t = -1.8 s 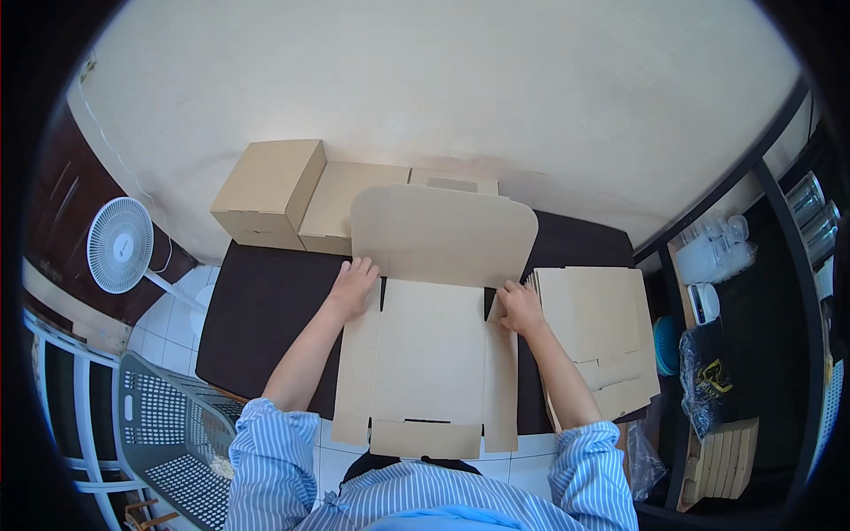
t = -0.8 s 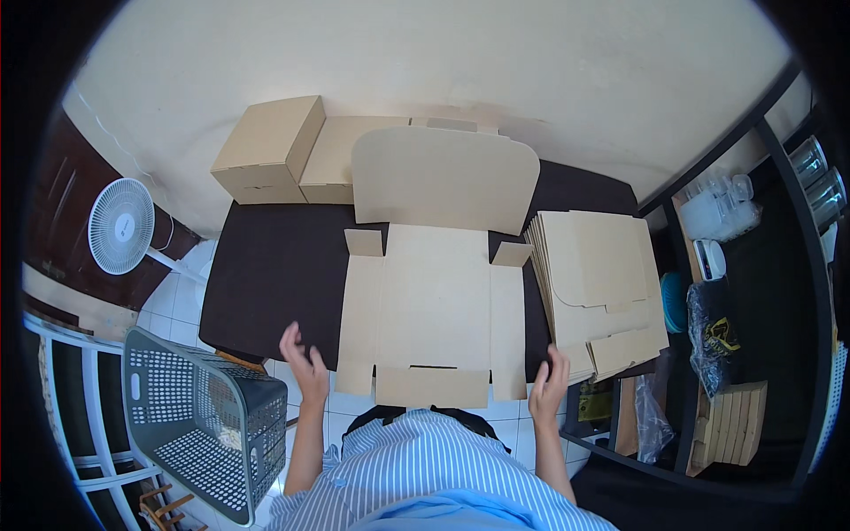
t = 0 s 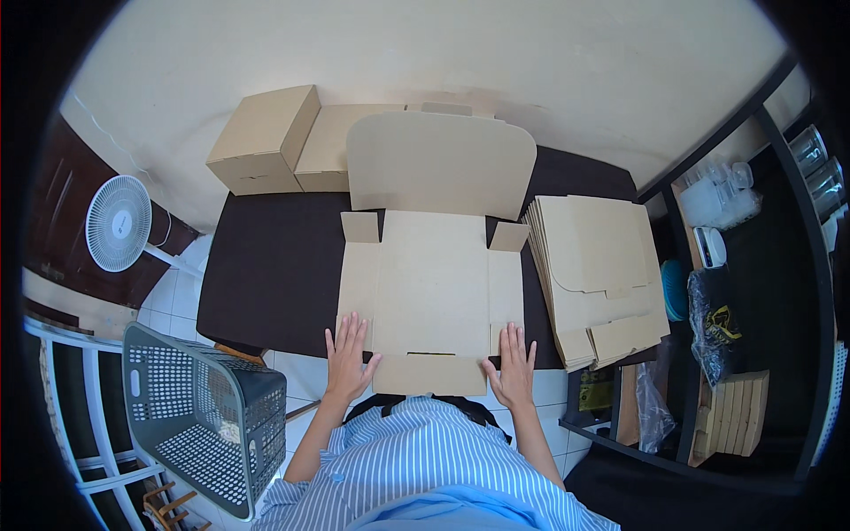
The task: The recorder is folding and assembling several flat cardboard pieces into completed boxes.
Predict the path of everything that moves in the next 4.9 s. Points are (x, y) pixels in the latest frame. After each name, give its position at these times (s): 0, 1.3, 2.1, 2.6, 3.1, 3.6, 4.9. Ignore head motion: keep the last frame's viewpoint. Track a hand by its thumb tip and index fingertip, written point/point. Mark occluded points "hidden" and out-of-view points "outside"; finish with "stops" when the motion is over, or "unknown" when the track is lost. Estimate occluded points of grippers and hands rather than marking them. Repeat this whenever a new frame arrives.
left hand: (377, 357)/(361, 321) (376, 382)/(377, 358) (366, 318)/(341, 295) (374, 365)/(355, 326) (404, 339)/(379, 293) (385, 264)/(371, 242) (429, 282)/(410, 245)
right hand: (482, 361)/(507, 329) (484, 382)/(487, 356) (494, 330)/(514, 313) (485, 363)/(504, 339) (467, 336)/(491, 303) (494, 265)/(510, 241) (438, 281)/(465, 249)

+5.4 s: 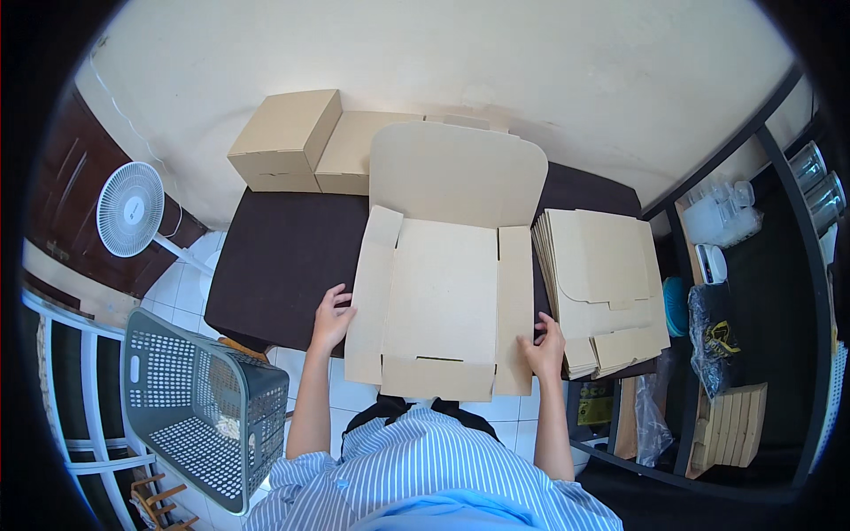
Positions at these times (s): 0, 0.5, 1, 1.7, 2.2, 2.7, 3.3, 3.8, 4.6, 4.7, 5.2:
left hand: (361, 311)/(347, 284) (384, 386)/(386, 360) (348, 381)/(368, 359) (367, 344)/(361, 327) (405, 359)/(410, 353) (404, 358)/(408, 353) (414, 371)/(414, 350) (405, 397)/(414, 353) (399, 360)/(381, 299) (399, 359)/(381, 301) (399, 357)/(392, 315)
right hand: (520, 338)/(540, 316) (489, 396)/(493, 375) (512, 403)/(498, 391) (515, 359)/(522, 340) (486, 367)/(480, 356) (487, 369)/(477, 358) (456, 387)/(463, 369) (467, 371)/(473, 367) (496, 371)/(525, 309) (494, 368)/(524, 311) (488, 368)/(522, 327)

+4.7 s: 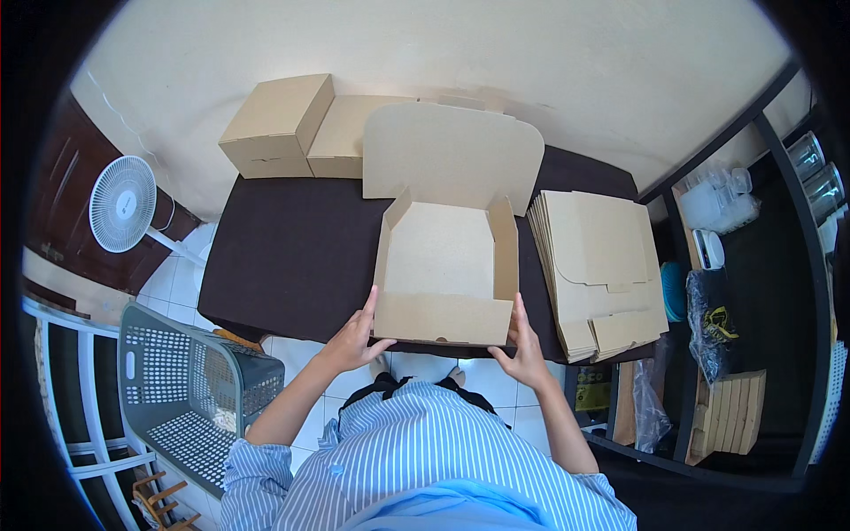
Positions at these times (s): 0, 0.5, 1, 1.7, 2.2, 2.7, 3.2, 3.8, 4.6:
left hand: (393, 345)/(373, 286) (393, 343)/(384, 300) (396, 345)/(396, 310) (428, 344)/(453, 298) (431, 347)/(457, 298) (425, 346)/(435, 334) (421, 345)/(433, 341) (375, 218)/(378, 213) (392, 217)/(406, 222)
right hand: (490, 352)/(520, 293) (485, 352)/(519, 309) (483, 350)/(492, 311) (489, 350)/(496, 297) (484, 351)/(504, 297) (470, 352)/(466, 324) (465, 348)/(454, 345) (517, 231)/(510, 225) (499, 228)/(489, 232)

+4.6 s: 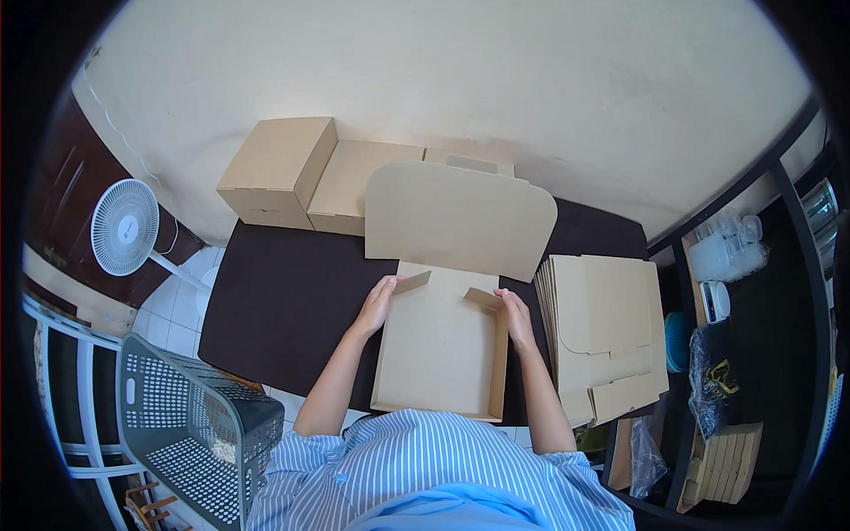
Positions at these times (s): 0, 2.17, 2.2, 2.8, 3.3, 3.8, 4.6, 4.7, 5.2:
brown cardboard folding box: (444, 305) (449, 319) (449, 320) (449, 319) (447, 344) (444, 350) stops
left hand: (393, 278)/(407, 282) (388, 316)/(380, 298) (388, 317)/(379, 293) (389, 305)/(386, 277) (388, 331)/(387, 276) (401, 395)/(384, 326) (410, 405)/(389, 335) (410, 406)/(390, 336) (402, 394)/(385, 338)
right hand: (503, 291)/(492, 293) (510, 328)/(528, 314) (509, 330)/(525, 318) (516, 338)/(542, 332) (528, 334)/(546, 306) (494, 390)/(512, 365) (458, 411)/(477, 378) stops

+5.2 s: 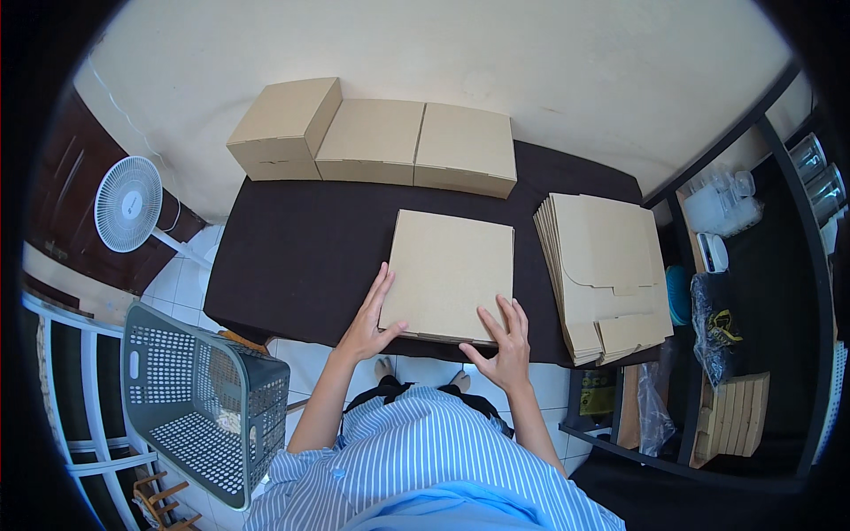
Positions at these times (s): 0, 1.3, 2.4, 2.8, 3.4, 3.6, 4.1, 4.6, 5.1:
brown cardboard folding box: (449, 276) (380, 150) (370, 119) stops
left hand: (410, 327)/(393, 271) (325, 180)/(303, 170) (375, 175)/(342, 160) (378, 177)/(353, 164) (366, 181)/(338, 175) (403, 233)/(377, 216) (442, 311)/(423, 282) (543, 340)/(533, 326) (588, 351)/(587, 332)
right hand: (465, 346)/(481, 311) (427, 185)/(445, 167) (405, 181)/(418, 135) (401, 180)/(418, 138) (511, 273)/(529, 244) (588, 337)/(612, 332) (591, 330)/(622, 323) (605, 329)/(638, 327) (608, 341)/(633, 339)

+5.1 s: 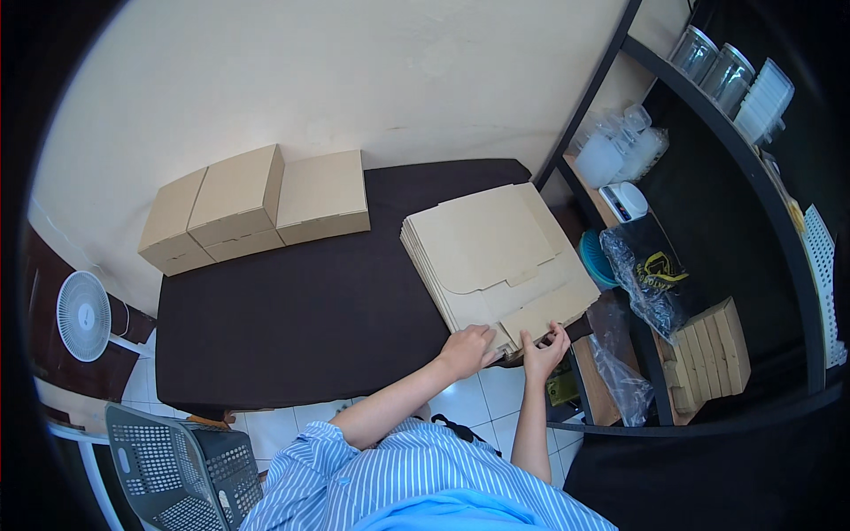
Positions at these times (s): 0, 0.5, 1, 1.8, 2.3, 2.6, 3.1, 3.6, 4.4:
brown cardboard folding box: (503, 267) (500, 270) (380, 332) (314, 340) (304, 332) (308, 310) (316, 304) (305, 299) (306, 299)
left hand: (496, 351)/(492, 331) (460, 328)/(459, 322) (318, 412)/(319, 404) (300, 411)/(280, 383) (278, 355)/(254, 323) (258, 278)/(231, 243) (264, 272)/(241, 245) (267, 275)/(251, 254) (282, 249)/(276, 246)
right hand: (523, 333)/(552, 322) (575, 347)/(552, 338) (484, 361)/(494, 334) (404, 395)/(414, 378) (371, 337)/(372, 306) (365, 266)/(369, 230) (387, 304)/(408, 269) (367, 255)/(382, 229) (333, 225)/(343, 215)

